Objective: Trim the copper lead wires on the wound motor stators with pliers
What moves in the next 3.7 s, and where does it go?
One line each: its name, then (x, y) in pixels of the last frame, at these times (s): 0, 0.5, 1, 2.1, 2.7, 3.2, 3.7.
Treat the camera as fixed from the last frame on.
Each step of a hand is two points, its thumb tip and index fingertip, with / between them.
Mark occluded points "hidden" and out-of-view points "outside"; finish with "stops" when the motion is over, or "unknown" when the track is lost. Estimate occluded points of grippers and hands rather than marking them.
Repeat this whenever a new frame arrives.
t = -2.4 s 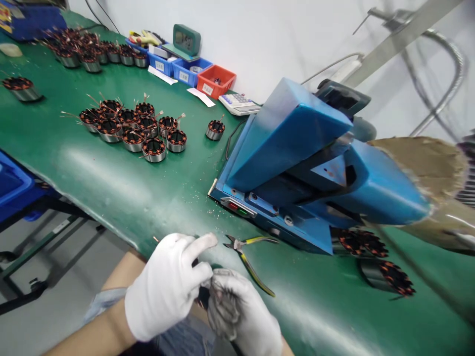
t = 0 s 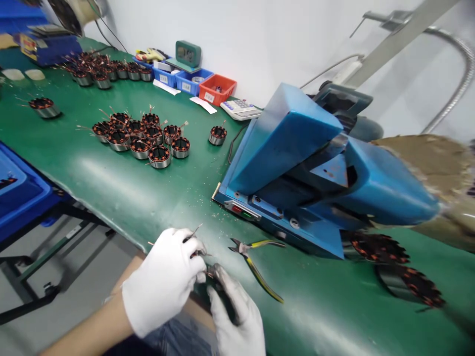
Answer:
right hand: (214, 292)/(212, 270) (206, 278)/(200, 275) (213, 283)/(204, 273) (202, 276)/(204, 295) (207, 271)/(207, 302) (206, 279)/(198, 278) (249, 260)/(261, 240)

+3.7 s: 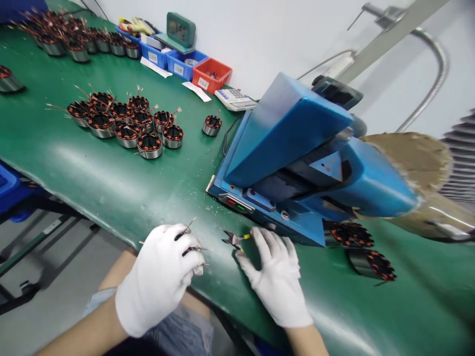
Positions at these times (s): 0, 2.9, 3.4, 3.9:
yellow-handled cutting pliers: (238, 243) (227, 267) (223, 265) (234, 241)
left hand: (195, 260)/(202, 266) (193, 255)/(199, 262) (193, 252)/(199, 258) (194, 256)/(190, 240)
right hand: (242, 251)/(254, 230) (217, 279)/(215, 288) (213, 270)/(213, 275) (219, 246)/(214, 253)

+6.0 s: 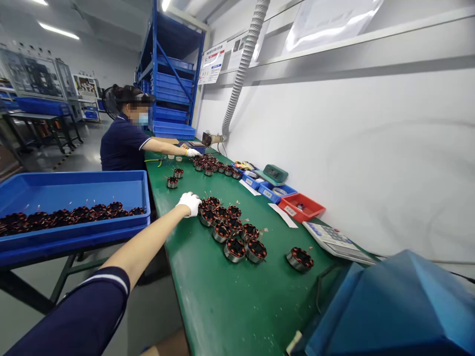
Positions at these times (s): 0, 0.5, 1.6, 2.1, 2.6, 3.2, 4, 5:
copper-wound motor stator: (198, 207) (192, 259) outside outside outside outside outside outside
left hand: (202, 210)/(202, 204) (206, 268)/(191, 267) outside outside outside outside outside outside

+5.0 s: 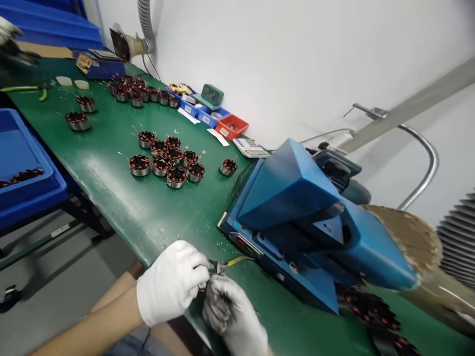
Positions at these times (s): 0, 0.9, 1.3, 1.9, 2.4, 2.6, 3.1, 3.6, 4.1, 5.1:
left hand: (199, 278)/(202, 283) (201, 275)/(203, 283) (205, 274)/(206, 283) (197, 272)/(201, 267) (194, 277)/(201, 279) (196, 277)/(201, 281) (199, 274)/(203, 278) (198, 278)/(200, 280) (200, 274)/(204, 274) (196, 281)/(199, 284)
right hand: (205, 279)/(206, 303) (214, 287)/(205, 276) (237, 283)/(238, 311) (200, 290)/(201, 299) (208, 292)/(207, 278) (209, 286)/(208, 275) (211, 290)/(213, 277) (206, 284)/(203, 282) (207, 281)/(209, 274) (205, 283)/(204, 270)

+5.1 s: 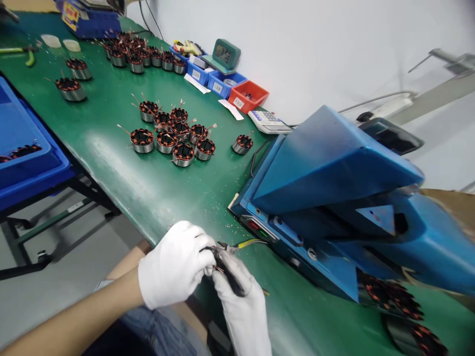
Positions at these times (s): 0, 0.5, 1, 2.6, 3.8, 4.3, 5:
left hand: (205, 264)/(209, 267) (208, 259)/(213, 261) (203, 263)/(209, 267) (206, 261)/(210, 265) (197, 258)/(199, 264) (203, 257)/(203, 260) (201, 257)/(202, 264)
right hand: (215, 266)/(214, 253) (218, 269)/(219, 261) (213, 280)/(213, 280) unknown

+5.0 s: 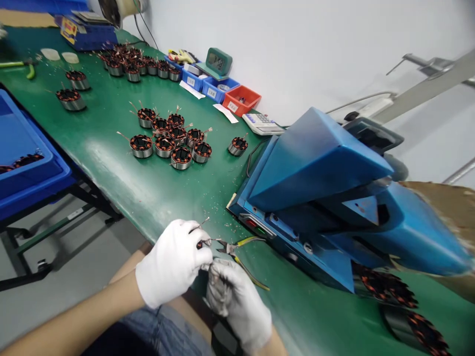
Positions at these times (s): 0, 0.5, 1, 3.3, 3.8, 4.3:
yellow-handled cutting pliers: (235, 251) (235, 251) (235, 251) hidden hidden (239, 274)
copper-wound motor stator: (197, 246) (197, 246) (196, 247) (198, 255) (199, 255) (195, 256)
left hand: (202, 255)/(203, 262) (201, 257)/(203, 263) (203, 259)/(202, 266) (207, 258)/(208, 264) (208, 254)/(211, 262) (210, 273)/(213, 279)

